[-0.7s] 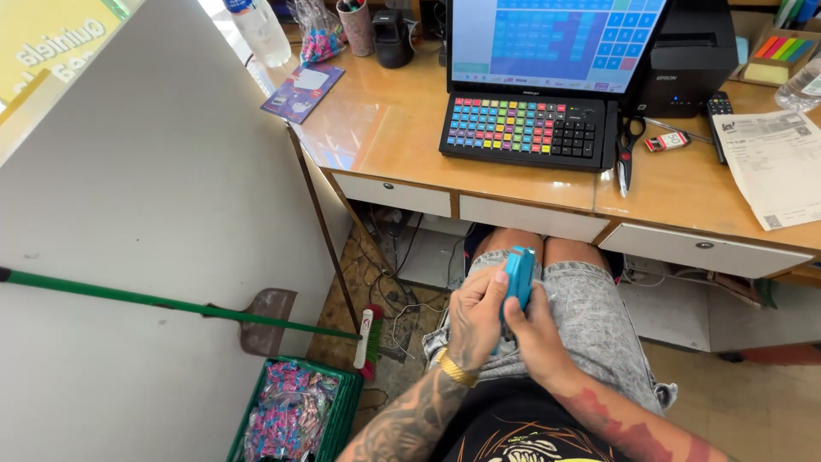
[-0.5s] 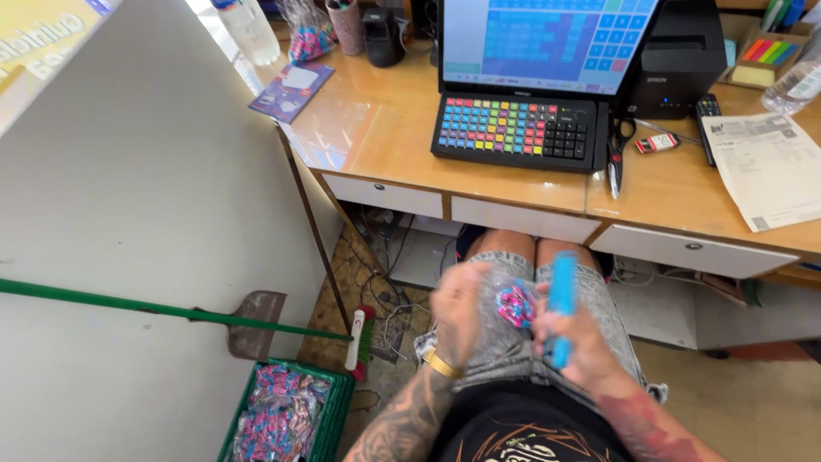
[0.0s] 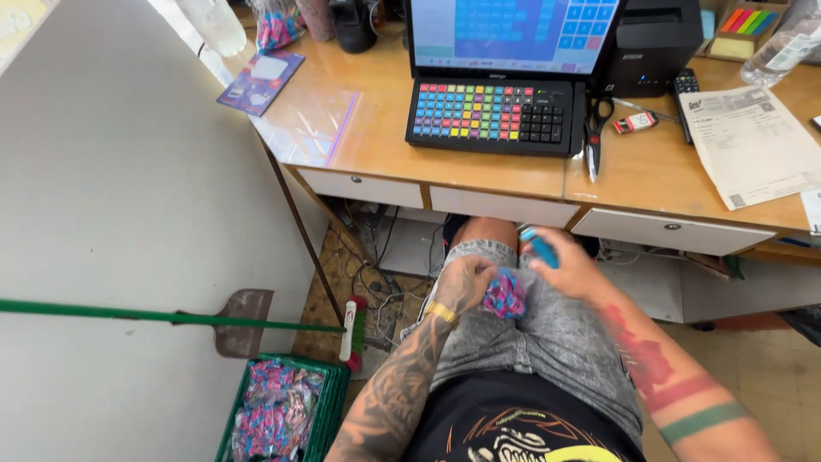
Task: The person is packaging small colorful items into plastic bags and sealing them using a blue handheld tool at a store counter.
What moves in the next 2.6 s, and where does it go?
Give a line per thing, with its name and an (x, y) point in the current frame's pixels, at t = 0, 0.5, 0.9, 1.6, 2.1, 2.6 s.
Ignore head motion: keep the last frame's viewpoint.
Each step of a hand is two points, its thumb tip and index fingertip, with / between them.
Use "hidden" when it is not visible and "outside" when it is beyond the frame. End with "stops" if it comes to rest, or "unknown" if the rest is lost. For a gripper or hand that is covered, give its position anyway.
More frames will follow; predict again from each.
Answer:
blue stapler: (540, 248) (516, 279) (503, 280) (485, 294) (519, 267) (670, 169)
small plastic bag of pink and blue candies: (503, 294) (485, 297) (473, 300) (451, 311) (470, 302) (518, 296)
left hand: (500, 271)/(495, 268) (465, 284)/(464, 283) (470, 289)/(466, 287) (459, 290)/(464, 285) (455, 286)/(460, 292) (502, 305)/(498, 298)
right hand: (532, 267)/(529, 233) (511, 291)/(503, 265) (514, 294)/(505, 262) (500, 303)/(492, 269) (526, 285)/(515, 248) (658, 170)/(672, 167)

